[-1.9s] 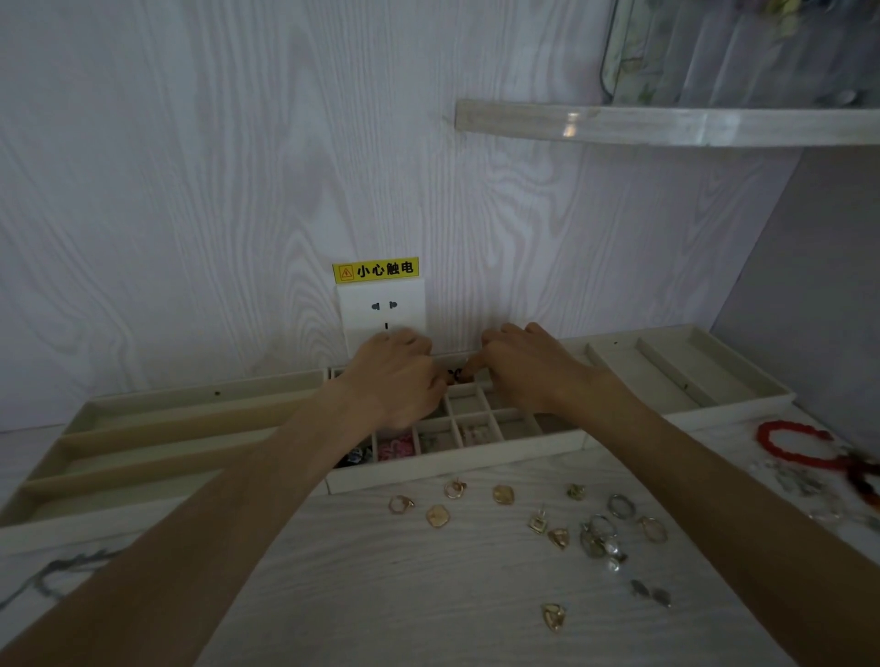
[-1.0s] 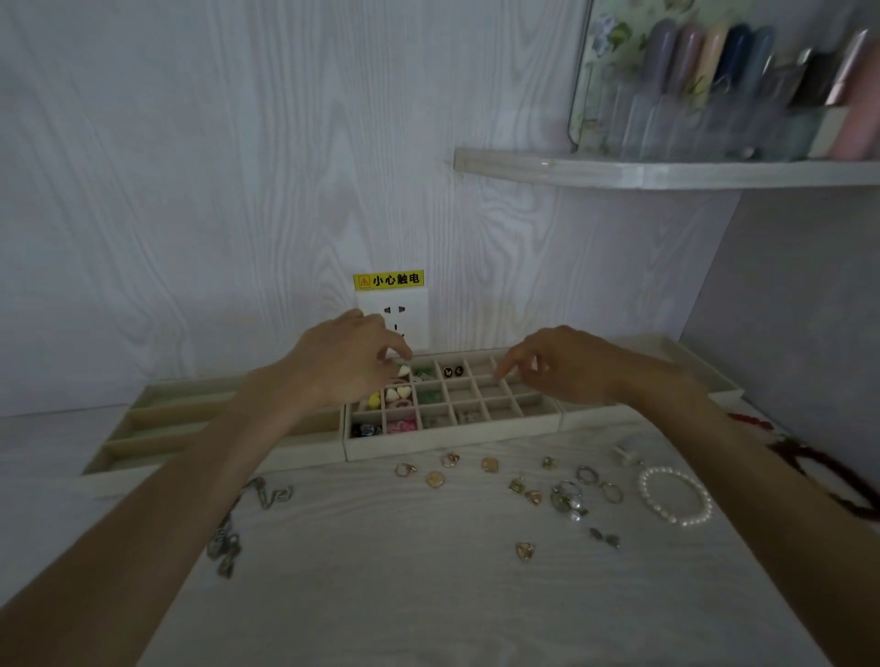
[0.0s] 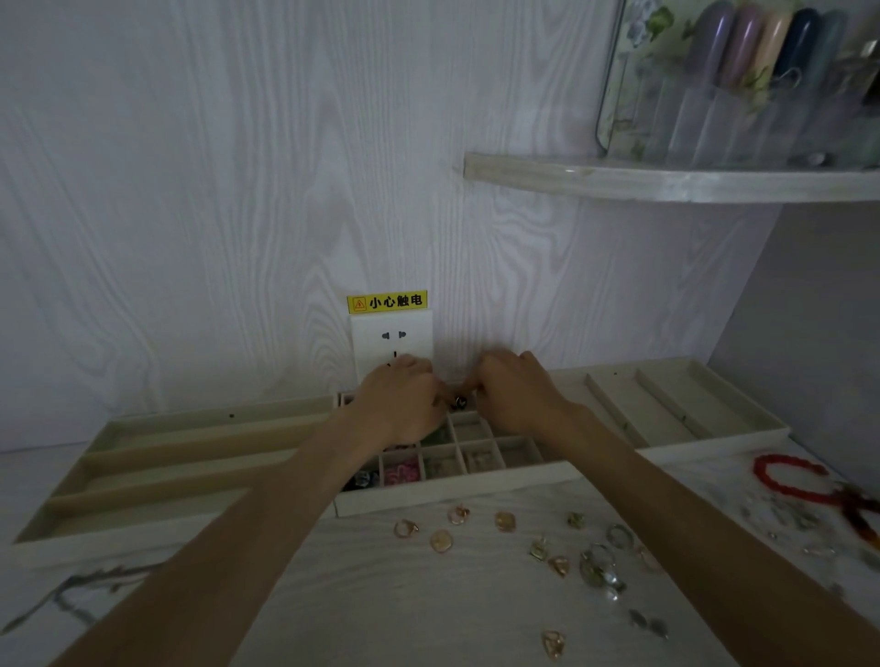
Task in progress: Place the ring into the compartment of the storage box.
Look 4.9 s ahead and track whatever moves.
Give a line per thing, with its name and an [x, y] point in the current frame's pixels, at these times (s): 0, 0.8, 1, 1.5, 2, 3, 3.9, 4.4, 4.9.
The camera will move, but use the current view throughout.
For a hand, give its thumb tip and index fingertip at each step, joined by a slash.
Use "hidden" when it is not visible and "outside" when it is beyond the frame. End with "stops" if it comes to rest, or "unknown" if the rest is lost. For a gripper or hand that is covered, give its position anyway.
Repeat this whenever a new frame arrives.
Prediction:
black square earring with gold back: [441, 540] [441, 540] [441, 540] [441, 540] [441, 540] [441, 541] [449, 482] [467, 419] [464, 429]
left hand: [446, 394]/[466, 389] [447, 393]/[467, 390] [449, 392]/[468, 389] [450, 391]/[464, 394] [448, 394]/[465, 398] [439, 536]/[446, 503] [446, 484]/[449, 490] [327, 446]/[330, 435] [315, 454]/[320, 433]
right hand: [478, 389]/[448, 390] [481, 392]/[452, 396] [483, 391]/[452, 397] [477, 384]/[458, 390] [476, 387]/[453, 395] [485, 525]/[467, 487] [453, 502]/[426, 475] [470, 412]/[468, 408] [463, 418]/[461, 417]

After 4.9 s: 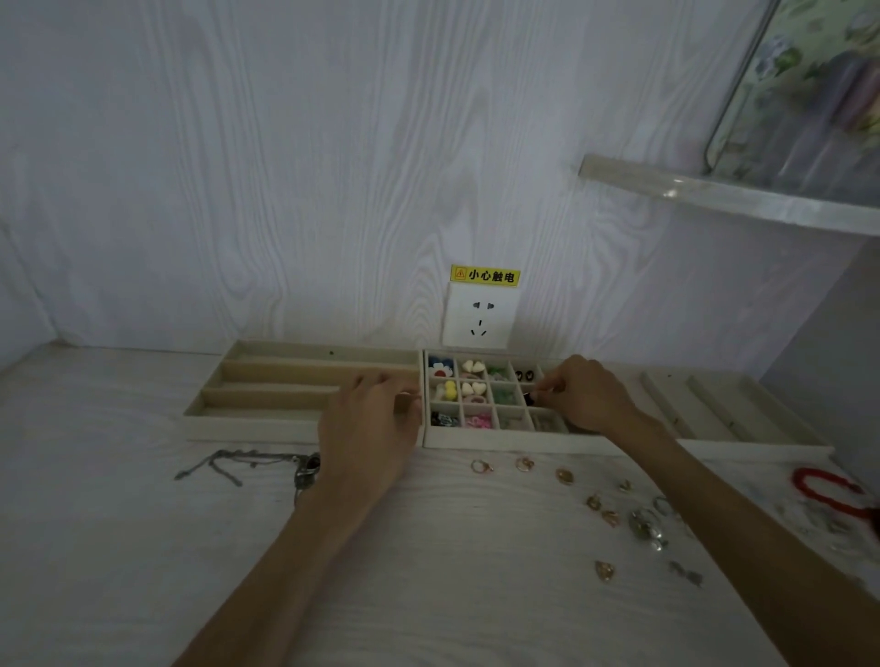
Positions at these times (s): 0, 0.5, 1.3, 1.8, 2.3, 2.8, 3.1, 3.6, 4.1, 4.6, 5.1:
black square earring with gold back: [564, 476] [564, 475] [566, 450] [559, 390] [543, 400] stops
left hand: [416, 391]/[418, 377] [436, 408]/[445, 390] [580, 456]/[576, 465] [528, 436]/[527, 423] [498, 424]/[493, 406] [513, 386]/[512, 378] [541, 374]/[542, 366] [541, 397]/[537, 387] [531, 391]/[524, 380] stops
right hand: [532, 389]/[528, 389] [563, 467]/[561, 453] [589, 435]/[579, 431] [560, 386]/[562, 384] [535, 383]/[530, 379] [552, 377]/[541, 374] [582, 385]/[535, 389] [570, 391]/[531, 397] [566, 391]/[529, 397] [564, 382]/[520, 394] [557, 384]/[532, 397]

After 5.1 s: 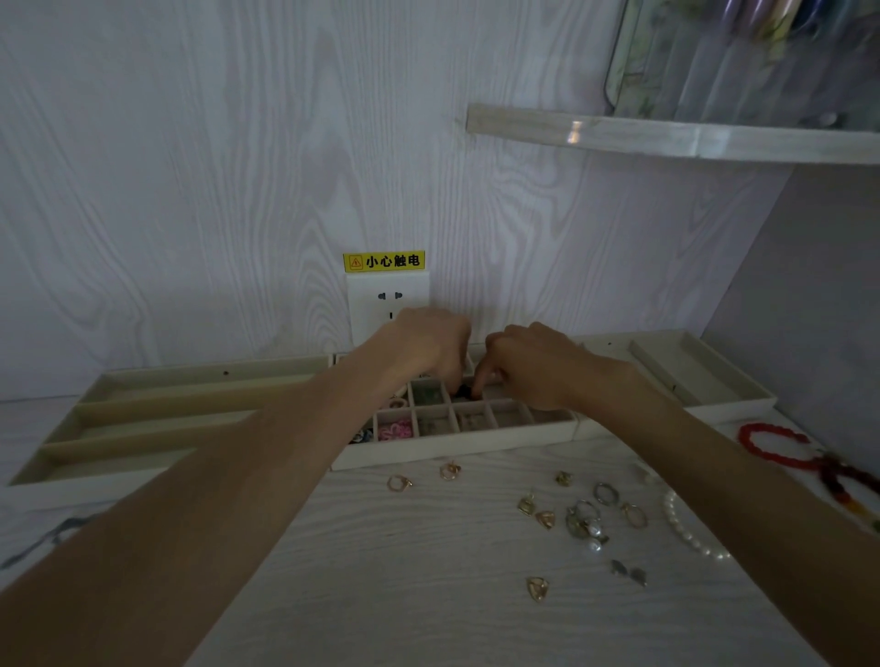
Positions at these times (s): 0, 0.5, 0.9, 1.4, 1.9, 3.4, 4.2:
gold heart-shaped earring: [546, 518] [546, 518] [546, 518] [546, 518] [546, 518] [550, 511] [535, 480]
left hand: [457, 382]/[444, 371] [458, 380]/[446, 367] [448, 365]/[459, 357] [454, 385]/[476, 378] [454, 384]/[471, 388] [490, 521]/[491, 511] [543, 497]/[546, 472]
right hand: [482, 372]/[458, 390] [487, 368]/[456, 387] [522, 355]/[475, 374] [515, 369]/[458, 368] [496, 378]/[456, 376] [547, 509]/[545, 504] [536, 482]/[530, 506]

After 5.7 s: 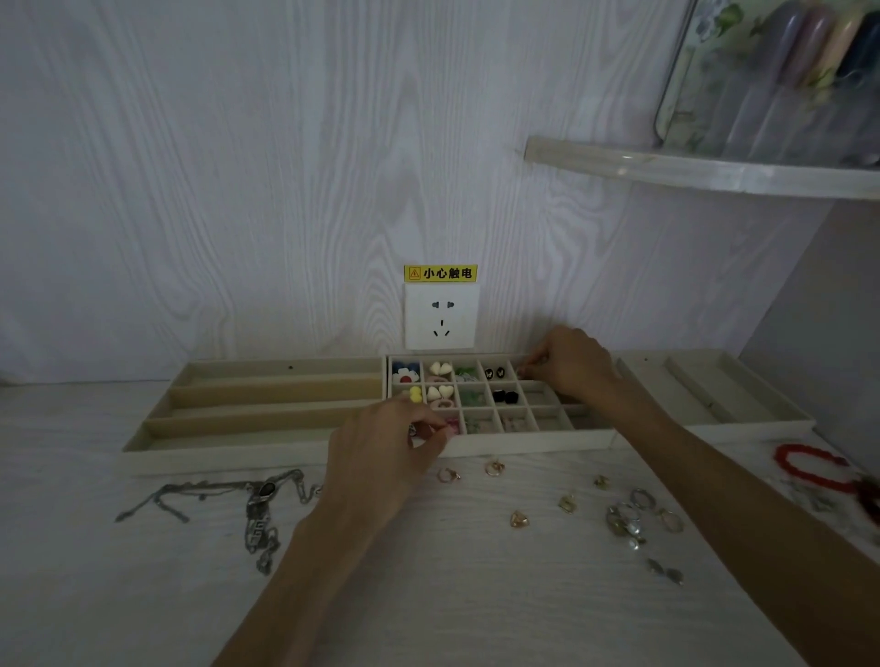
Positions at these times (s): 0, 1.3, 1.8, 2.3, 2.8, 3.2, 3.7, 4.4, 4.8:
gold heart-shaped earring: [518, 520] [540, 477] [532, 477] [548, 371] [527, 372] stops
left hand: [455, 422]/[453, 416] [540, 470]/[552, 483] [533, 454]/[535, 480] [473, 421]/[440, 423] [457, 428]/[437, 421] [464, 438]/[442, 423] [517, 340]/[524, 342] [527, 356]/[535, 355] [525, 365]/[519, 361]
right hand: [519, 367]/[523, 365] [546, 491]/[534, 463] [532, 488]/[534, 478] [541, 367]/[545, 366] [527, 365]/[527, 364] [532, 366]/[538, 364] [556, 372]/[527, 370] [546, 367]/[524, 370] [547, 373]/[520, 371]

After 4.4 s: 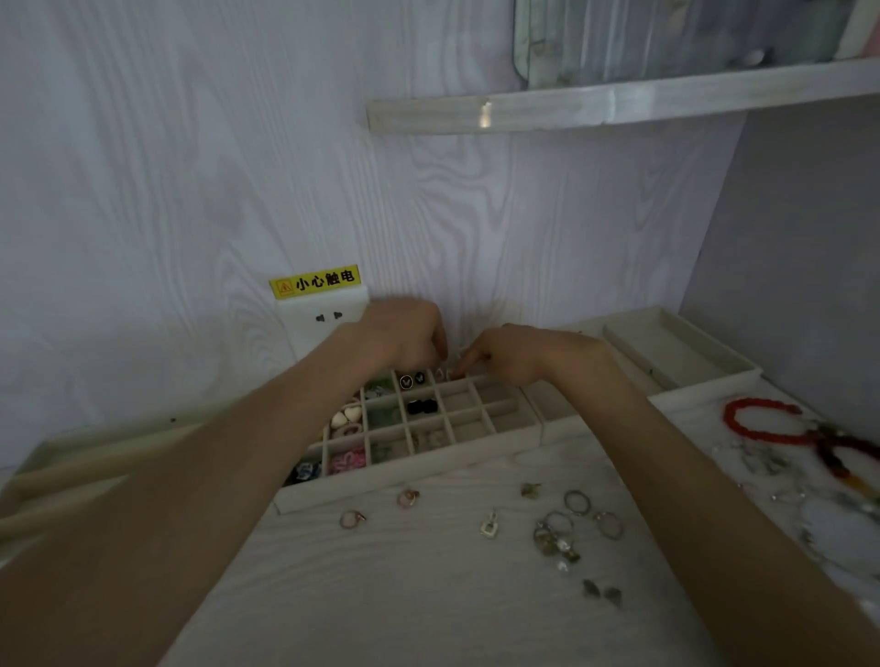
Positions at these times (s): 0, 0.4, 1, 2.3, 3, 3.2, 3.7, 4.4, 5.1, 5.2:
small gold padlock earring: [529, 490] [529, 490] [529, 490] [529, 490] [529, 490] [529, 490] [529, 490] [529, 484] [460, 499] [456, 502]
left hand: [443, 354]/[455, 350] [445, 365]/[440, 359] [442, 360]/[430, 358] [424, 388]/[452, 364] [428, 390]/[453, 368] [427, 391]/[452, 372] [410, 396]/[424, 396] [450, 512]/[468, 510] [435, 483]/[461, 483] [436, 493]/[463, 474]
right hand: [465, 363]/[446, 369] [468, 369]/[442, 371] [462, 366]/[441, 368] [475, 365]/[443, 366] [478, 363]/[440, 365] [471, 368]/[441, 366] [513, 385]/[481, 378] [525, 486]/[517, 474] [467, 520]/[479, 487] [469, 526]/[488, 499]

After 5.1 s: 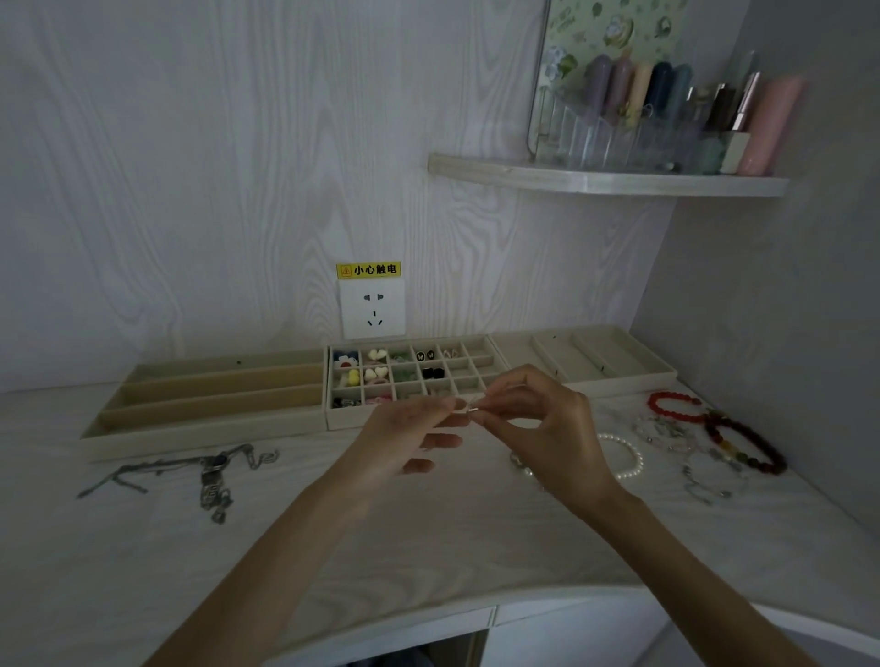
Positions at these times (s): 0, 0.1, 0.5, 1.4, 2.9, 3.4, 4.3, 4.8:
small gold padlock earring: [469, 410] [466, 411] [469, 403] [470, 414] [473, 351] [455, 368] stops
left hand: [457, 392]/[471, 398] [458, 397]/[473, 391] [464, 391]/[472, 403] [472, 409]/[467, 400] [350, 372]/[347, 366] [333, 375]/[329, 381] stops
right hand: [474, 417]/[484, 397] [475, 421]/[488, 404] [477, 412]/[498, 404] [472, 414]/[465, 407] [474, 344]/[475, 337] [451, 366]/[453, 364] [457, 366]/[458, 359] [470, 349]/[474, 345]

